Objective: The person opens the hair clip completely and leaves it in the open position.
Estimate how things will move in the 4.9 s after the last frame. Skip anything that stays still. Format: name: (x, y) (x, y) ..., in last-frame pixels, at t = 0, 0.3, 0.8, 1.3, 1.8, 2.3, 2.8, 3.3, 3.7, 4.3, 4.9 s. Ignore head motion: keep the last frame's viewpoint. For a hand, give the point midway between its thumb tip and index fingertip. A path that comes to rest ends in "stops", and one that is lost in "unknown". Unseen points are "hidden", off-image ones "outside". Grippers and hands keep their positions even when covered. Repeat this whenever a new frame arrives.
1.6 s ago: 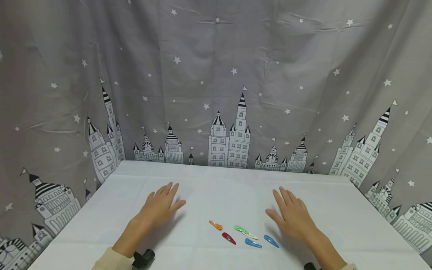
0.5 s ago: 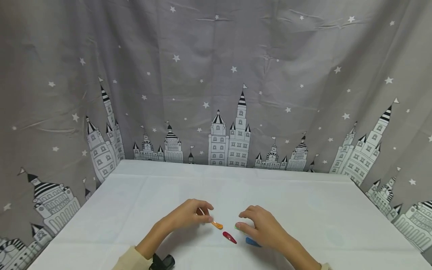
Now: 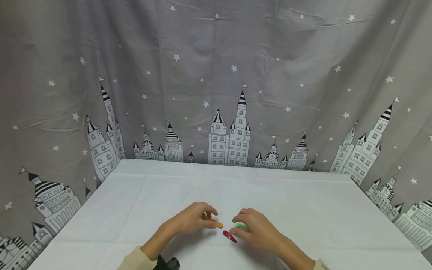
orange hair clip: (218, 224) (218, 224) (218, 224) (217, 223) (217, 224) (217, 224) (218, 223) (218, 222) (219, 221) (219, 213) (222, 210)
left hand: (210, 220) (207, 220) (207, 220) (205, 222) (204, 224) (205, 224) (205, 224) (207, 222) (209, 220) (210, 213) (213, 211)
right hand: (223, 226) (219, 226) (216, 225) (214, 225) (213, 226) (214, 225) (214, 225) (215, 223) (215, 221) (214, 214) (217, 210)

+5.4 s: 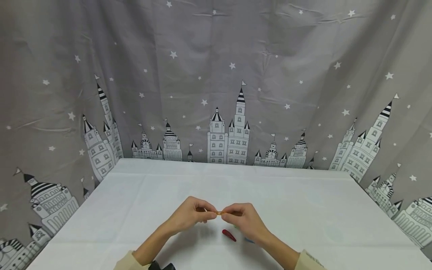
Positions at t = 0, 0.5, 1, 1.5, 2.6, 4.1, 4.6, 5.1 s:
orange hair clip: (219, 213) (220, 216) (220, 217) (222, 218) (222, 219) (200, 215) (198, 220) (197, 221)
left hand: (209, 214) (210, 217) (211, 218) (212, 219) (212, 219) (190, 214) (187, 218) (186, 220)
right hand: (212, 213) (213, 218) (214, 219) (215, 220) (216, 221) (197, 217) (194, 222) (195, 223)

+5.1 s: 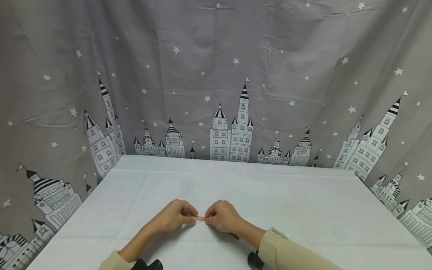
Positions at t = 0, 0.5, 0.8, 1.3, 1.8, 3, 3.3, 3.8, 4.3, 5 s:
left hand: (189, 218) (189, 219) (189, 220) (188, 220) (188, 219) (203, 210) (213, 213) (219, 219) (221, 225) (219, 231)
right hand: (197, 221) (198, 221) (198, 222) (198, 222) (198, 222) (218, 219) (226, 221) (227, 225) (226, 231) (228, 235)

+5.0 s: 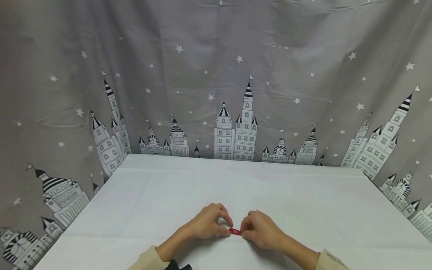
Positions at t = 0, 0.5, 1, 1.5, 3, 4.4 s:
red hair clip: (236, 232) (236, 232) (236, 234) (236, 234) (233, 219) (233, 224)
left hand: (223, 230) (224, 232) (224, 234) (223, 234) (224, 220) (224, 226)
right hand: (232, 234) (233, 235) (233, 235) (234, 236) (229, 221) (229, 227)

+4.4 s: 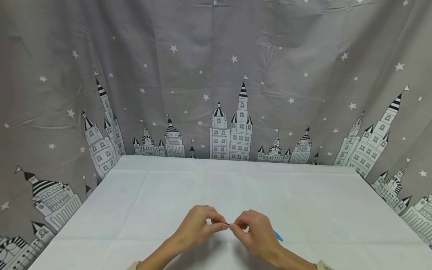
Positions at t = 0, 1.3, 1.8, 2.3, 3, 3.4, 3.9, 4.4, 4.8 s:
red hair clip: (228, 224) (224, 225) (222, 227) (211, 229) (201, 228) (199, 226) stops
left hand: (220, 226) (214, 226) (212, 227) (201, 231) (189, 229) (187, 227) stops
right hand: (224, 228) (220, 226) (218, 230) (207, 233) (198, 231) (196, 228) stops

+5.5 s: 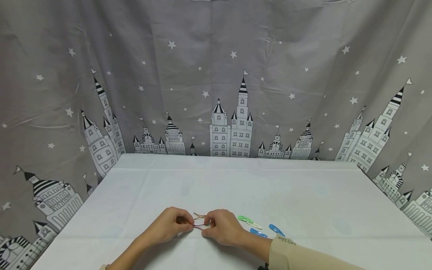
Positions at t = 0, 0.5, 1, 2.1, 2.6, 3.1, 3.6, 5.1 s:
left hand: (186, 225) (186, 226) (187, 225) (213, 210) (232, 214) (233, 217) (235, 219) (235, 220)
right hand: (196, 229) (196, 229) (196, 228) (229, 215) (240, 217) (241, 220) stops

